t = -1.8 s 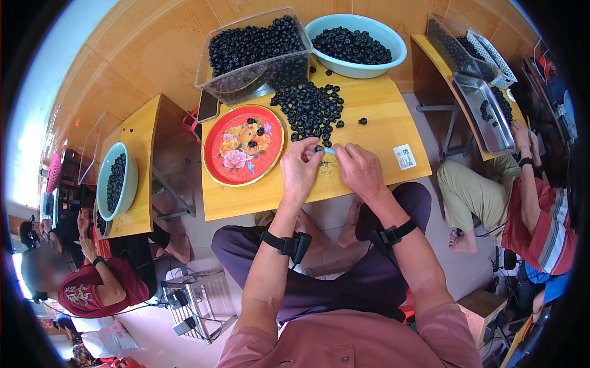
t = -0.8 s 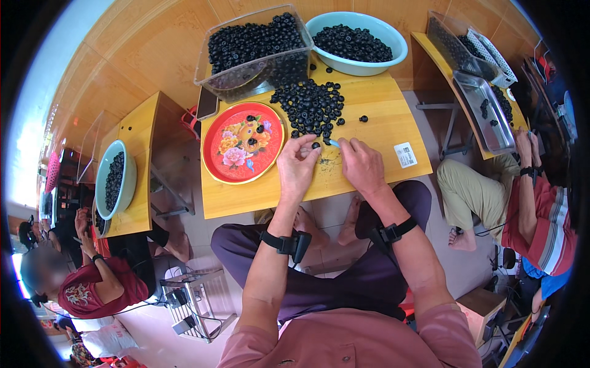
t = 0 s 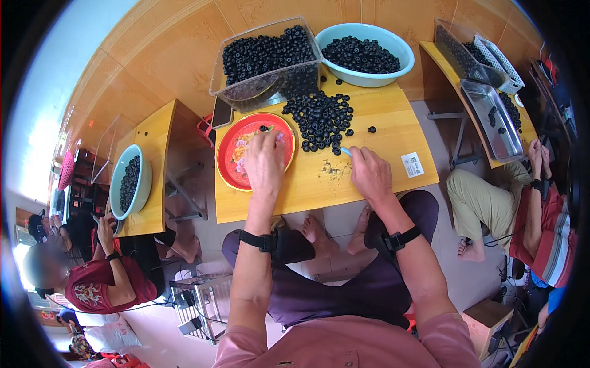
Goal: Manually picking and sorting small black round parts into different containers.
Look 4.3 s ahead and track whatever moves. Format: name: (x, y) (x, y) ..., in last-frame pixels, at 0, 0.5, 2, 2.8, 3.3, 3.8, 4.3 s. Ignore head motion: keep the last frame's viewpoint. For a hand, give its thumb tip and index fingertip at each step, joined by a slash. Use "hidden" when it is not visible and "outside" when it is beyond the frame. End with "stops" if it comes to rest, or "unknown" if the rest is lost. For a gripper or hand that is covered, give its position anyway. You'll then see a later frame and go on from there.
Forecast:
small light-blue trimming knife: (346, 152) (346, 152) (338, 161) (344, 153) stops
small black round part: (298, 152) (271, 148) stops
small black round part: hidden hidden (329, 159) (324, 158) (302, 146) (281, 134) (281, 134)
left hand: (282, 147)/(281, 134) (314, 156)/(315, 150) (332, 164)/(325, 151) (326, 162)/(323, 157) (299, 146)/(300, 137) (317, 158)/(319, 149) (328, 162)/(321, 152)

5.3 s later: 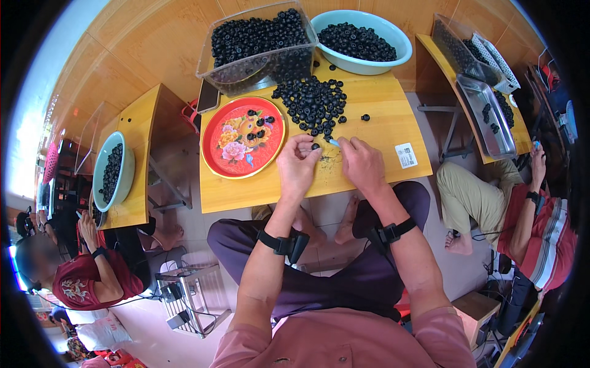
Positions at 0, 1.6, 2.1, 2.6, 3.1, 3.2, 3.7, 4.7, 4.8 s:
small black round part: (315, 146) (272, 126) stops
small black round part: hidden hidden (314, 145) (319, 146) (320, 146) (318, 145) (299, 144) (265, 128) (265, 128)
left hand: (320, 151)/(312, 137) (313, 146)/(314, 139) (319, 150)/(314, 139) (321, 151)/(316, 137) (322, 151)/(315, 137) (320, 150)/(313, 136) (301, 146)/(298, 138) (311, 144)/(315, 135) (312, 147)/(314, 138)

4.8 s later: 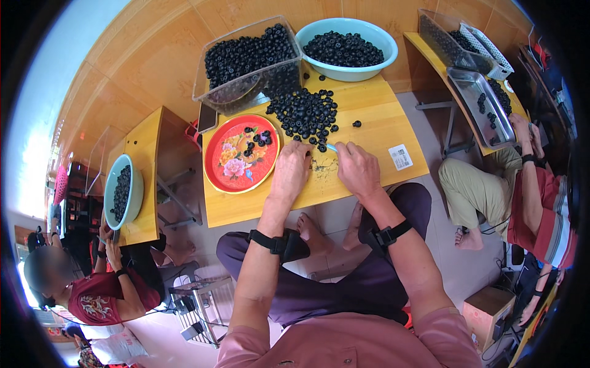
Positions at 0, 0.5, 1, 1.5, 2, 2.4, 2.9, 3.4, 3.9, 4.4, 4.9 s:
small light-blue trimming knife: (332, 148) (331, 149) (325, 157) (326, 155) (328, 152) (334, 146) (336, 143) (335, 144) (331, 149) (325, 156) (327, 152)
small black round part: (309, 153) (312, 156) (314, 156) (316, 156) (310, 155) (298, 156) (256, 148) stops
small black round part: (322, 148) (322, 148) (322, 148) (322, 148) (322, 148) (322, 148) (317, 150) (313, 152) stops

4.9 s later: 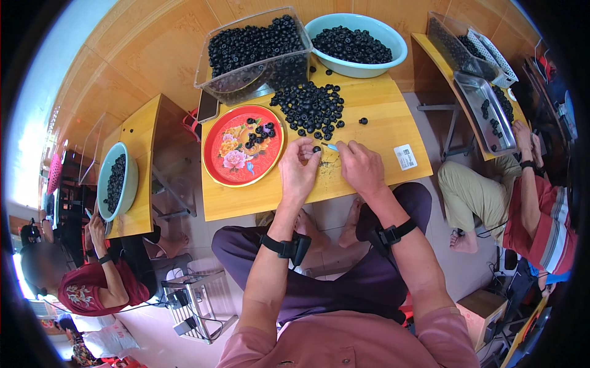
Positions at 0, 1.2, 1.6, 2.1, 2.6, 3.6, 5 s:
small light-blue trimming knife: (332, 147) (340, 139) (340, 140) (342, 137) (334, 138) (347, 137) (338, 146)
small black round part: (316, 149) (273, 151) stops
small black round part: (318, 135) (318, 135) (308, 145) (311, 143) (303, 142) hidden (315, 150)
left hand: (319, 153)/(311, 140) (318, 141)/(316, 130) (312, 149)/(303, 147) (314, 146)/(308, 141) (307, 143)/(300, 138) (316, 141)/(314, 135) (316, 152)/(313, 143)
right hand: (346, 155)/(341, 146) (351, 148)/(350, 145) (351, 150)/(349, 146) (350, 143)/(351, 140) (345, 146)/(344, 142) (352, 142)/(353, 141) (346, 150)/(345, 147)

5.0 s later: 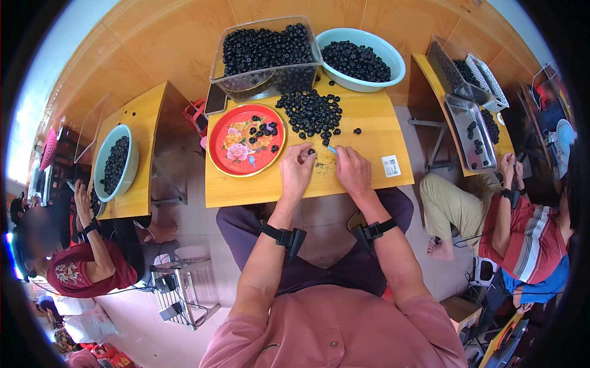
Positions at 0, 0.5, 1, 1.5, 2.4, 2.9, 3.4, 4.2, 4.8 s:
small light-blue trimming knife: (333, 150) (326, 157) (325, 157) (325, 157) (325, 157) (325, 158) (328, 154) (327, 154) (324, 159)

